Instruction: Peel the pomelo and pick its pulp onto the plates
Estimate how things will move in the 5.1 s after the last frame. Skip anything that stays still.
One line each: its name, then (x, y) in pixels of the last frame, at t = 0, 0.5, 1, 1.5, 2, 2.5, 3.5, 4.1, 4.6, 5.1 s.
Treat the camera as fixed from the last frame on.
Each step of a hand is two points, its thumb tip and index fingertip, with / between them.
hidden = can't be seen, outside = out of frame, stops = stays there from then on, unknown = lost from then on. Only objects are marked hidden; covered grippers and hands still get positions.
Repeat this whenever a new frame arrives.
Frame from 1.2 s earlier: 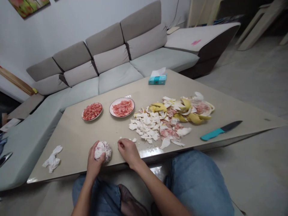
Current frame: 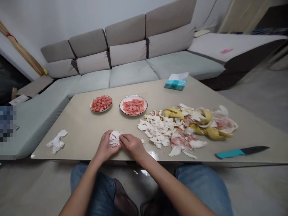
peeled pomelo with white pith: (115, 139) (118, 138) (117, 139) (118, 141) (118, 139) (117, 138) (117, 141) (117, 144) (117, 143) (121, 145)
left hand: (119, 145)/(113, 131) (120, 144)/(117, 130) (120, 145)/(117, 130) (120, 146)/(114, 131) (121, 143)/(116, 131) (122, 144)/(117, 130) (122, 148)/(118, 132) (119, 152)/(116, 135) (123, 149)/(117, 133) (126, 151)/(120, 136)
right hand: (121, 141)/(118, 139) (124, 138)/(123, 139) (125, 135)/(123, 136) (151, 123)/(147, 120) (130, 136)/(126, 134) (125, 136)/(122, 138) (122, 136)/(120, 137) (150, 123)/(144, 122) (123, 139)/(121, 139) (128, 141)/(127, 144)

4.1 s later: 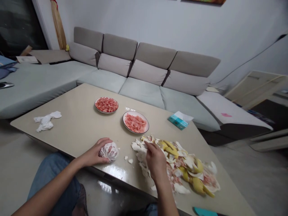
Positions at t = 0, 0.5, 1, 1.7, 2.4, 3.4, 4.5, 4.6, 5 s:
peeled pomelo with white pith: (109, 152) (110, 151) (113, 155) (112, 156) (111, 154) (112, 156) (114, 159) stops
left hand: (108, 160)/(112, 142) (113, 159)/(113, 141) (114, 163)/(116, 146) (113, 165)/(116, 147) (110, 163)/(112, 144) (112, 164)/(113, 145) (113, 169)/(115, 148) stops
right hand: (149, 147)/(144, 143) (119, 151)/(116, 149) (121, 154)/(119, 157) (123, 155)/(120, 157) (153, 153)/(149, 147) (127, 158)/(124, 158) (123, 164)/(119, 163) (123, 163)/(120, 163) (127, 160)/(124, 160)

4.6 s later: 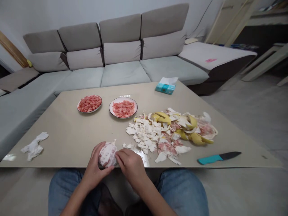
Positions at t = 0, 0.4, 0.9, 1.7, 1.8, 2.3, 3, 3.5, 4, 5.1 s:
peeled pomelo with white pith: (108, 155) (108, 155) (108, 156) (114, 157) (113, 157) (110, 154) (110, 154) (109, 151) (115, 152) (117, 152)
left hand: (111, 164)/(105, 144) (110, 164)/(106, 144) (110, 164)/(105, 144) (117, 164)/(113, 147) (116, 164)/(112, 147) (113, 161)/(107, 144) (113, 161)/(108, 145) (111, 161)/(107, 141) (118, 160)/(112, 140) (119, 158)/(113, 140)
right hand: (118, 155)/(115, 156) (121, 150)/(119, 151) (121, 149)/(119, 150) (122, 147)/(121, 149) (123, 147)/(122, 149) (138, 137)/(134, 136) (127, 136)/(128, 141) (144, 134)/(138, 132) (122, 152)/(119, 149) (121, 157)/(120, 150)

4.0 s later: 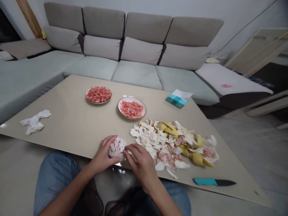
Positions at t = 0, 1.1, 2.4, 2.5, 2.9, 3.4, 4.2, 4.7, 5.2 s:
peeled pomelo with white pith: (117, 149) (120, 150) (123, 151) (121, 150) (119, 149) stops
left hand: (119, 158)/(117, 137) (120, 156)/(119, 137) (124, 157)/(120, 140) (124, 156)/(119, 139) (122, 156)/(118, 137) (121, 157)/(119, 137) (120, 159)/(118, 139) (121, 160)/(120, 141) (120, 159)/(117, 139)
right hand: (127, 151)/(124, 148) (125, 156)/(124, 149) (147, 143)/(145, 142) (153, 141)/(150, 140) (159, 144)/(153, 139) (145, 141)/(139, 139) (138, 134)/(134, 135) (128, 149)/(126, 152) (157, 138)/(152, 136)

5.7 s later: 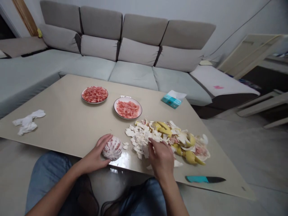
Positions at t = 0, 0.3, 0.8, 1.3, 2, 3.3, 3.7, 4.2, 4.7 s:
peeled pomelo with white pith: (112, 148) (113, 149) (113, 148) (107, 145) (106, 143) (107, 149) (107, 148) (107, 150) (108, 147)
left hand: (108, 158)/(113, 137) (112, 160)/(112, 137) (114, 143)/(114, 135) (110, 141)/(109, 131) (108, 141)/(108, 135) (110, 153)/(107, 142) (107, 149)/(104, 139) (110, 155)/(107, 144) (110, 148)/(108, 138)
right hand: (150, 143)/(147, 139) (123, 160)/(119, 159) (119, 154)/(115, 153) (112, 153)/(109, 154) (113, 150)/(111, 152) (108, 156)/(111, 159) (111, 152)/(111, 157) (111, 157)/(113, 160) (111, 153)/(110, 157)

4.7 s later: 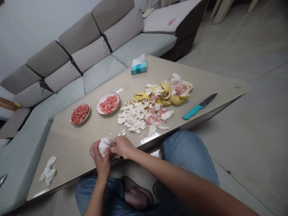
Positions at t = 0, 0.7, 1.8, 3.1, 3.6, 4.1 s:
left hand: (106, 147)/(101, 141) (102, 144)/(98, 139) (95, 144)/(94, 140) (99, 147)/(95, 141) (103, 151)/(95, 145) (108, 153)/(98, 146)
right hand: (112, 150)/(113, 153) (111, 149)/(109, 149) (124, 122)/(120, 123) (109, 146)/(110, 147) (112, 147)/(109, 148) (113, 148)/(111, 150)

